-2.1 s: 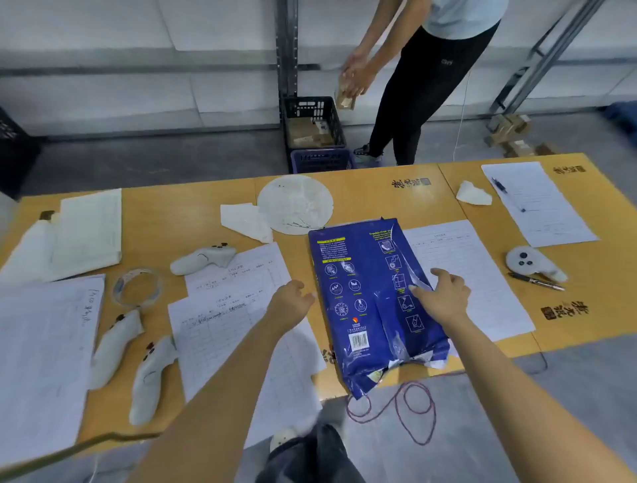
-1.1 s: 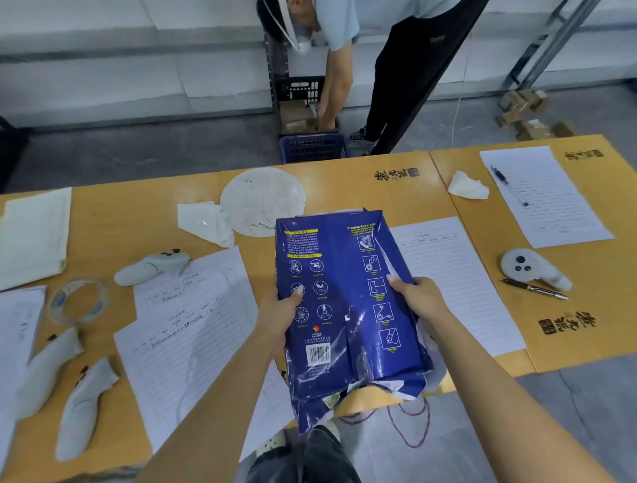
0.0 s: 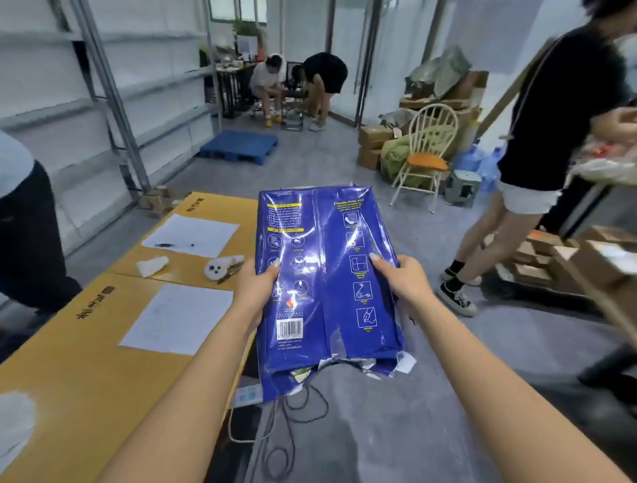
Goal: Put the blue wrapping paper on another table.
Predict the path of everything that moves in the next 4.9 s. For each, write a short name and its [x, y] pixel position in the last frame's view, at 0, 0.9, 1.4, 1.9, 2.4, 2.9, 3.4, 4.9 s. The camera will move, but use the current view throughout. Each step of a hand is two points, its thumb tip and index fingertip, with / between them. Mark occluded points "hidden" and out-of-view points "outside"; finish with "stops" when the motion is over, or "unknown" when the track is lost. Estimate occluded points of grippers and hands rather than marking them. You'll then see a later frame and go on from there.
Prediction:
blue paper ream wrapper: [324, 284] outside hidden hidden hidden hidden hidden hidden
left hand: [280, 261]/[278, 257] outside unknown
right hand: [369, 256]/[371, 270] outside unknown

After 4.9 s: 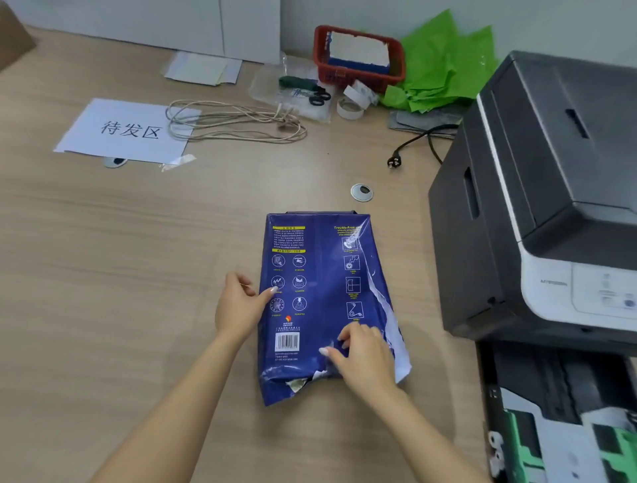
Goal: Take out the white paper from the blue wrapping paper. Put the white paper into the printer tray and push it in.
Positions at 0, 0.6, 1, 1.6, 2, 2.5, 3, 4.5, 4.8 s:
white printer paper: hidden hidden hidden [375, 361] [374, 351] [369, 352] [345, 408] outside outside
left hand: [276, 287]/[249, 286] [278, 329]/[271, 322] [318, 396]/[328, 371] [318, 367]/[319, 359] [315, 365]/[320, 357] [317, 366]/[320, 352] [279, 392]/[264, 398] outside outside
right hand: [323, 342]/[340, 337] [339, 415]/[329, 410] [343, 438]/[339, 440] [391, 382]/[392, 394] [382, 374]/[391, 351] [375, 362]/[378, 349] [418, 436]/[415, 420] outside outside

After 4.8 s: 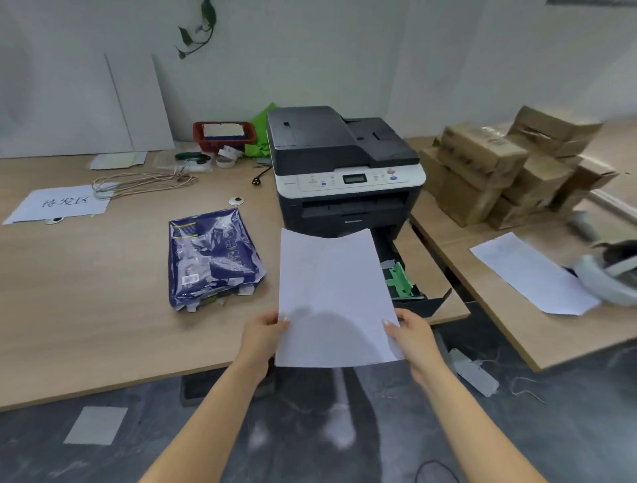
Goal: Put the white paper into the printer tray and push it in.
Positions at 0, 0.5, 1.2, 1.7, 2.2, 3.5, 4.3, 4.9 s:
white printer paper: [333, 300] [376, 272] [361, 265] [361, 267] [361, 269] [368, 267] [361, 237] [354, 226]
black printer paper tray: [403, 282] [403, 282] [403, 282] [403, 282] [403, 282] [370, 307] [359, 265] [349, 249]
left hand: [287, 320]/[293, 312] [343, 282]/[342, 284] [334, 270]/[332, 272] [331, 281]/[323, 277] [330, 287]/[323, 280] [332, 322]/[294, 317] [323, 268]/[312, 275] [322, 245]/[305, 252]
right hand: [384, 320]/[379, 313] [415, 279]/[413, 279] [396, 272]/[391, 268] [401, 277]/[409, 264] [405, 282]/[403, 275] [413, 308]/[440, 289] [392, 257]/[412, 256] [378, 234]/[405, 226]

